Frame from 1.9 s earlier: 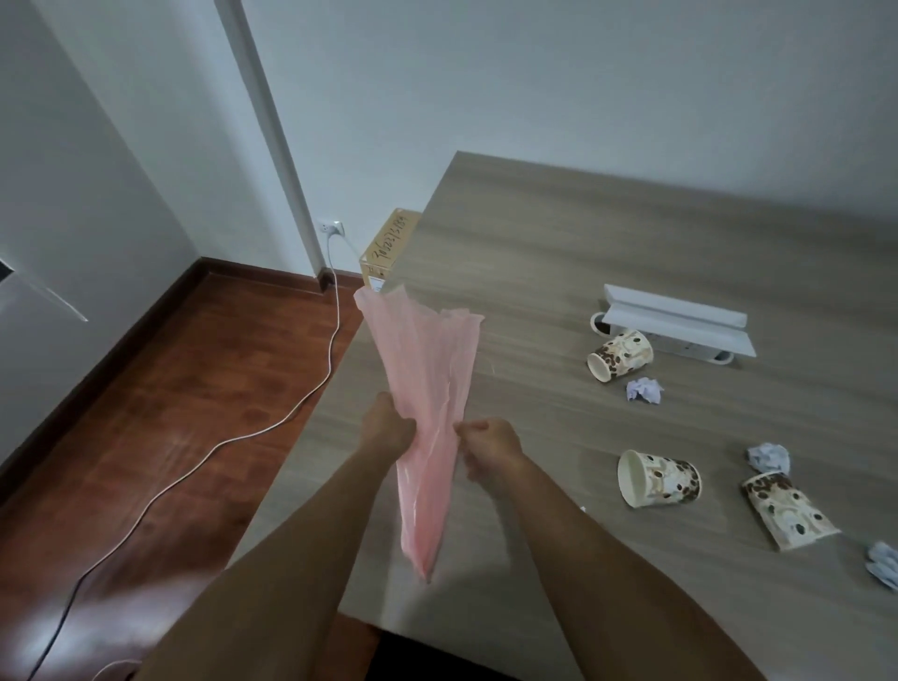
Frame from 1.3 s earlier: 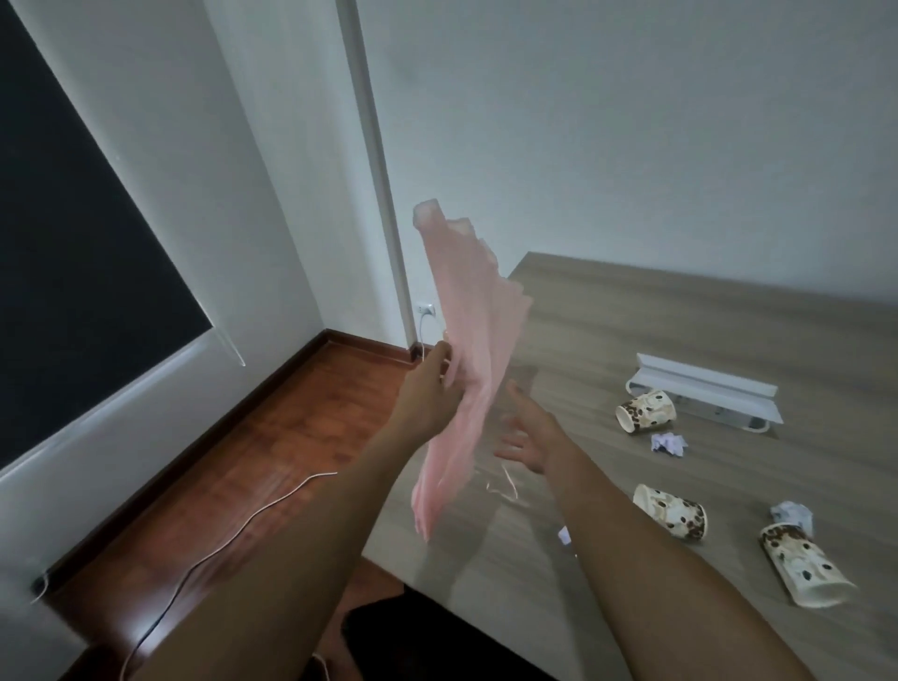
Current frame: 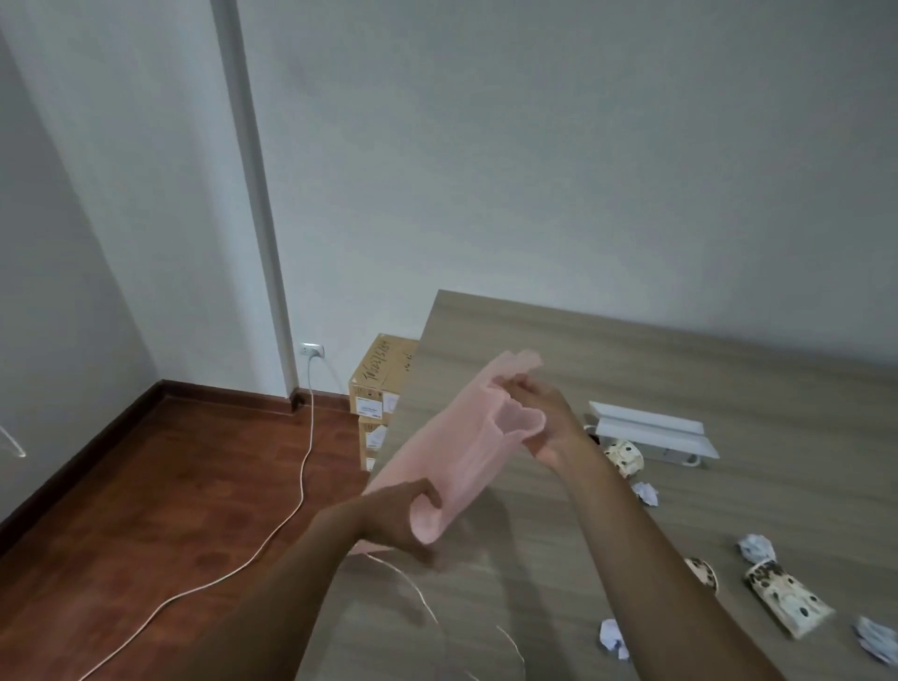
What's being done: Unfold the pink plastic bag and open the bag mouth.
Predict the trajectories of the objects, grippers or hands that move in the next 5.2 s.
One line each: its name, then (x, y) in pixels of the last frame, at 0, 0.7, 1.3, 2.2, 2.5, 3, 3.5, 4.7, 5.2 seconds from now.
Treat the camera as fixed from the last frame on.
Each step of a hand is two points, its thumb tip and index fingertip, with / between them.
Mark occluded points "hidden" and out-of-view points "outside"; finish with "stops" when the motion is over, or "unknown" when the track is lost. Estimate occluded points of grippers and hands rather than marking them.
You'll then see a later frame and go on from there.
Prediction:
pink plastic bag: (456, 452) (455, 497) (440, 437) (470, 453) (482, 473) (479, 475) (494, 467) (487, 480) (503, 451)
left hand: (440, 559)/(439, 510) (490, 420)/(461, 442) (402, 400)/(409, 397) (355, 386)/(376, 376) (370, 385)/(379, 383) (357, 425)/(371, 401) (344, 430)/(352, 395) (369, 401)/(361, 400) (378, 404)/(386, 397)
right hand: (494, 387)/(494, 388) (492, 425)/(501, 423) (524, 439)/(521, 438) (614, 432)/(606, 433) (615, 452)/(605, 444) (653, 492)/(639, 467) (682, 489)/(657, 452) (616, 488)/(620, 493) (629, 484)/(616, 464)

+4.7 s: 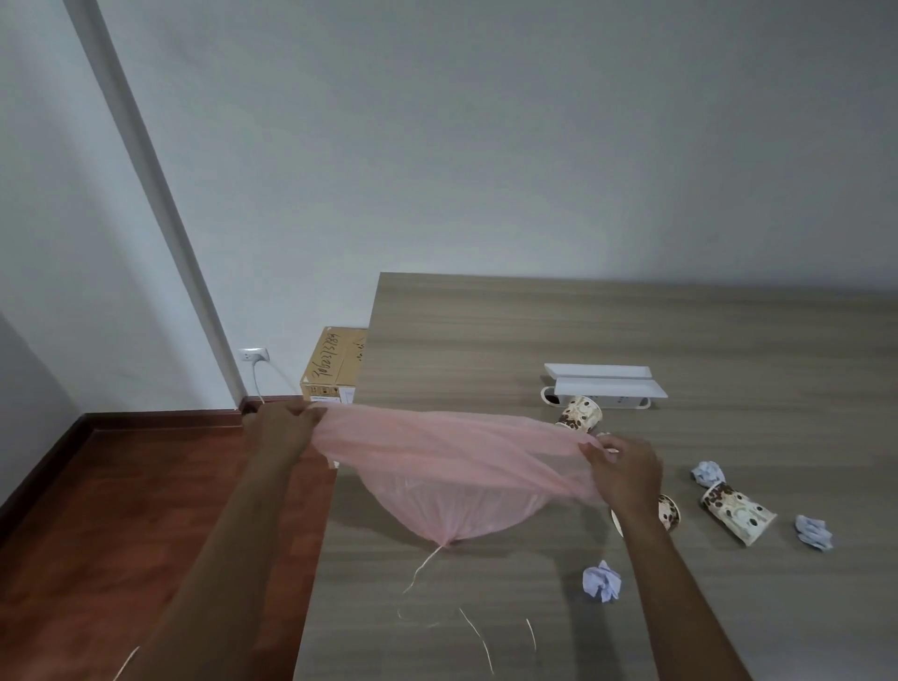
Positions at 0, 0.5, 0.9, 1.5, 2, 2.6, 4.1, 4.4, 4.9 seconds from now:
pink plastic bag: (456, 463) (467, 433) (460, 437) (468, 450) (472, 482) (415, 485) (449, 573) (460, 548) (475, 594)
left hand: (319, 405)/(310, 405) (329, 407)/(337, 397) (311, 406)/(325, 399) (345, 410)/(354, 403) (402, 386)/(414, 393) (348, 397)/(355, 396) (466, 551)/(470, 553) (396, 542)/(394, 471) (461, 595)/(466, 548)
right hand: (581, 447)/(586, 451) (594, 446)/(579, 426) (612, 426)/(591, 400) (606, 431)/(591, 429) (451, 446)/(439, 450) (458, 510)/(444, 491) (496, 562)/(494, 525) (520, 560)/(506, 529) (493, 633)/(479, 548)

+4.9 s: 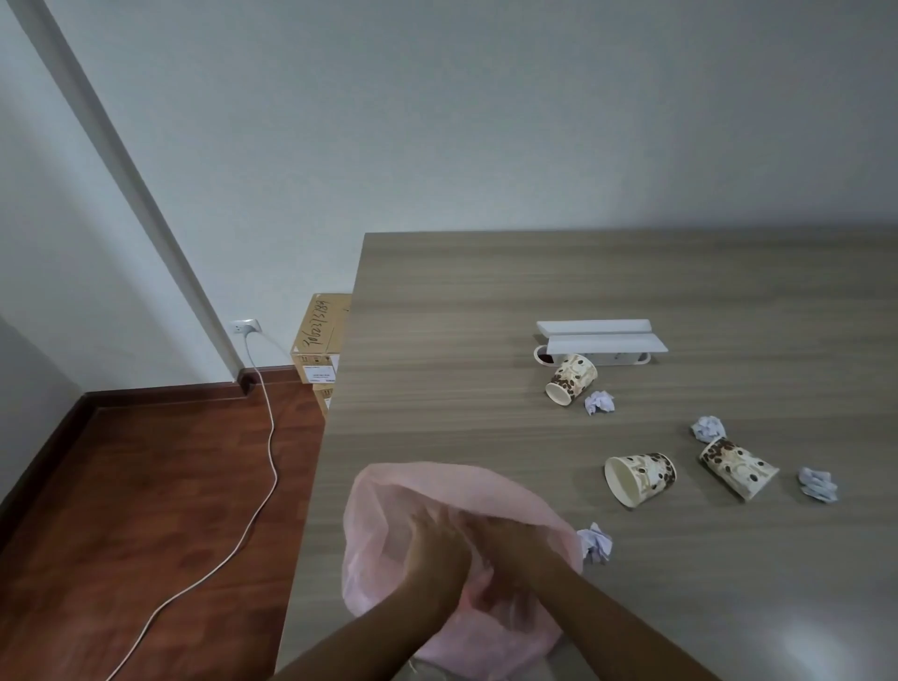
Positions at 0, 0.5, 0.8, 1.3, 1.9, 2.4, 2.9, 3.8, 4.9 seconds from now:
pink plastic bag: (460, 562) (449, 563) (466, 559) (436, 532) (443, 497) (443, 519) (439, 496) (443, 528) (438, 514)
left hand: (445, 564)/(451, 516) (417, 622)/(438, 521) (432, 550)/(440, 498) (345, 536)/(315, 511) (343, 501)/(329, 496) (351, 494)/(348, 505) (335, 480)/(350, 497) (345, 520)/(360, 523) (327, 456)/(320, 485)
right hand: (478, 599)/(465, 516) (519, 564)/(485, 505) (484, 521)/(479, 505) (527, 498)/(534, 498) (525, 465)/(529, 457) (517, 487)/(518, 486) (528, 473)/(518, 478) (540, 511)/(540, 520) (501, 442)/(542, 415)

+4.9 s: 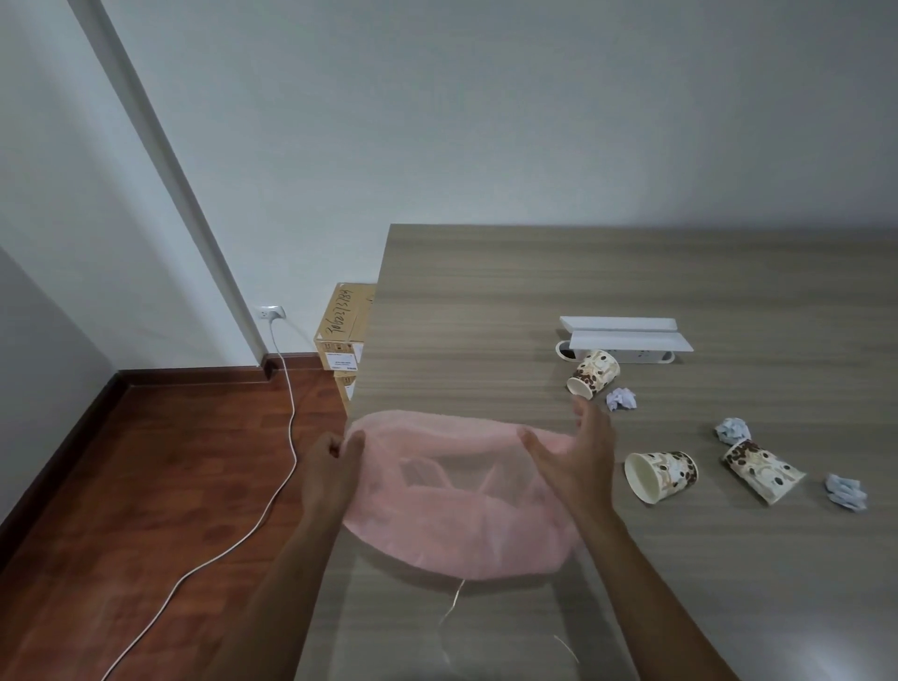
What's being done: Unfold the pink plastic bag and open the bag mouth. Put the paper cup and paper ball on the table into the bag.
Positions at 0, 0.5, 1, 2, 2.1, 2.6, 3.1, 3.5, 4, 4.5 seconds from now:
pink plastic bag: (460, 496) (450, 505) (442, 510) (461, 511) (460, 503) (495, 497) (600, 521) (597, 531) (591, 539) (570, 511)
patterned paper cup: (661, 475) (661, 475) (661, 475) (661, 475) (661, 475) (661, 475) (674, 474) (703, 478) (629, 513) (648, 544)
crumpled white paper ball: (609, 536) (609, 536) (609, 536) (605, 517) (604, 482) (488, 498) stops
left hand: (355, 435)/(347, 462) (360, 425)/(344, 442) (392, 499)/(372, 453) (403, 437)/(406, 443) (402, 439)/(406, 445) (447, 472)/(449, 480) (539, 510)/(542, 514) (526, 532)/(529, 543) (519, 505)/(521, 510) (524, 509)/(524, 521)
right hand: (524, 430)/(566, 405) (452, 556)/(452, 493) (503, 551)/(483, 491) (595, 528)/(599, 520) (588, 492)/(594, 476) (550, 498)/(548, 468) (690, 499)/(673, 447) (685, 501)/(699, 469) (597, 530)/(600, 497) (615, 443)/(605, 441)

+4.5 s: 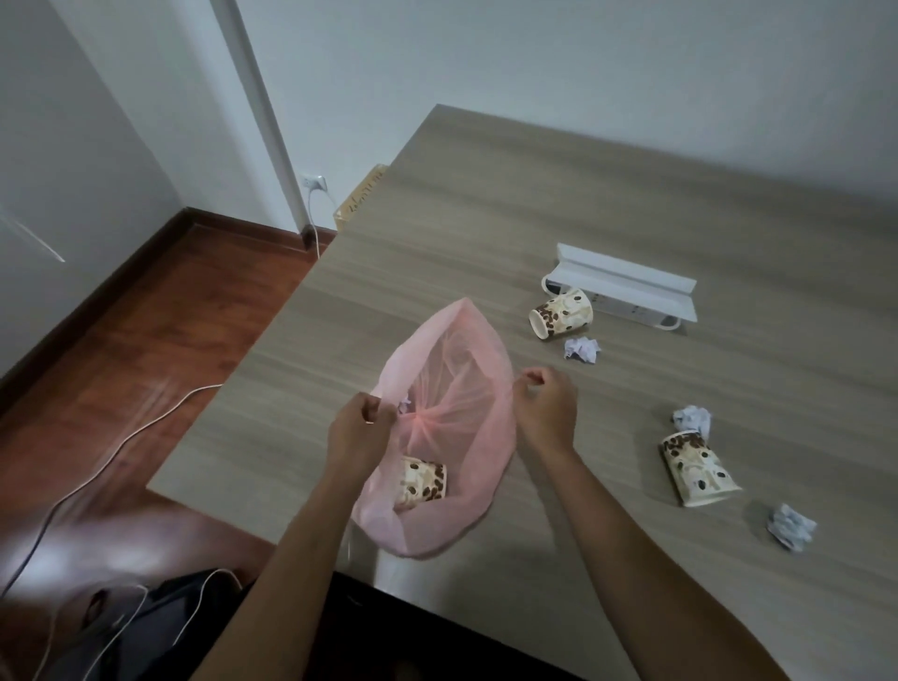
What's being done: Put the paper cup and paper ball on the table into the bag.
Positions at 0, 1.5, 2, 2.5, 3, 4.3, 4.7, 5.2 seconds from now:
pink plastic bag: (439, 428) (461, 421) (457, 417) (452, 423) (501, 418) (518, 470) (515, 464) (520, 462)
patterned paper cup: (560, 315) (552, 308) (552, 340) (506, 443) stops
left hand: (387, 409)/(383, 420) (397, 397)/(400, 406) (387, 393)/(391, 402) (395, 396)/(399, 402) (410, 394)/(395, 393) (402, 393)/(388, 390) (378, 402)/(377, 392) (414, 413)/(387, 403)
right hand: (522, 382)/(519, 378) (541, 321)/(544, 293) (546, 356)/(563, 324) (489, 369)/(506, 371) (601, 421)/(621, 420) (667, 421)/(683, 401) (668, 418)/(680, 402) (628, 459)/(680, 413)

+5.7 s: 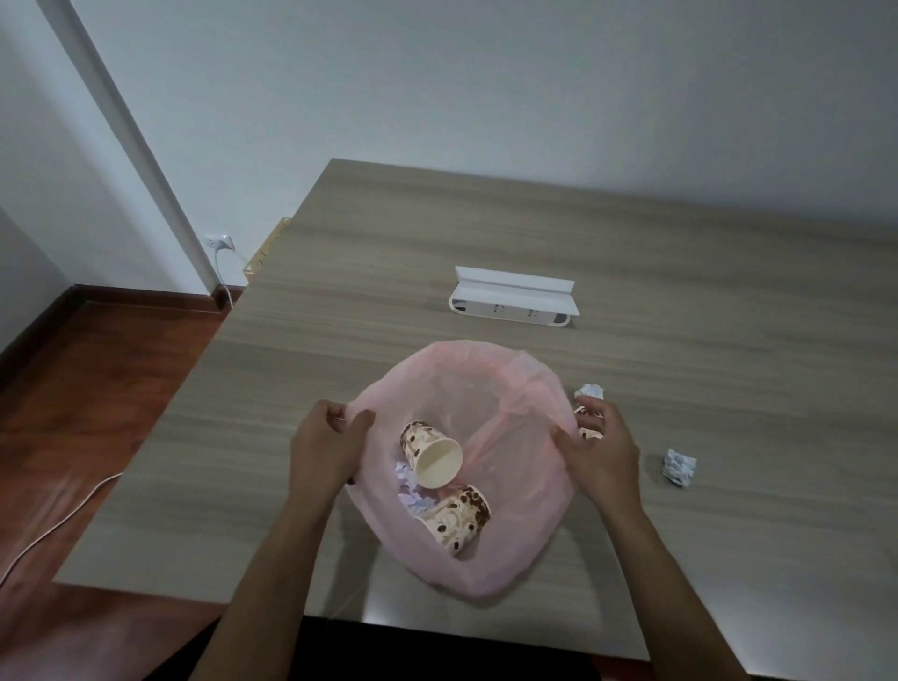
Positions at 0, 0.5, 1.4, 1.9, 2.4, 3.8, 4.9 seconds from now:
pink plastic bag: (463, 463) (511, 468) (515, 467) (517, 467) (514, 467) (530, 471) (532, 488)
squashed patterned paper cup: (589, 425) (599, 435) (440, 492) stops
crumpled white paper ball: (589, 393) (589, 393) (589, 393) (589, 392) (603, 391) (477, 474) (477, 474)
crumpled white paper ball: (678, 468) (678, 468) (678, 468) (678, 468) (678, 468) (629, 424) (518, 454)
left hand: (366, 412)/(353, 417) (407, 432)/(394, 437) (403, 432)/(390, 438) (412, 434)/(399, 440) (405, 434)/(395, 439) (437, 428)/(420, 437) (397, 488)/(335, 485)
right hand: (552, 429)/(575, 398) (599, 427)/(601, 416) (475, 448)/(464, 431) (583, 400)/(579, 381) (603, 397)/(613, 386) (609, 425)/(629, 411) (521, 504)/(518, 477)

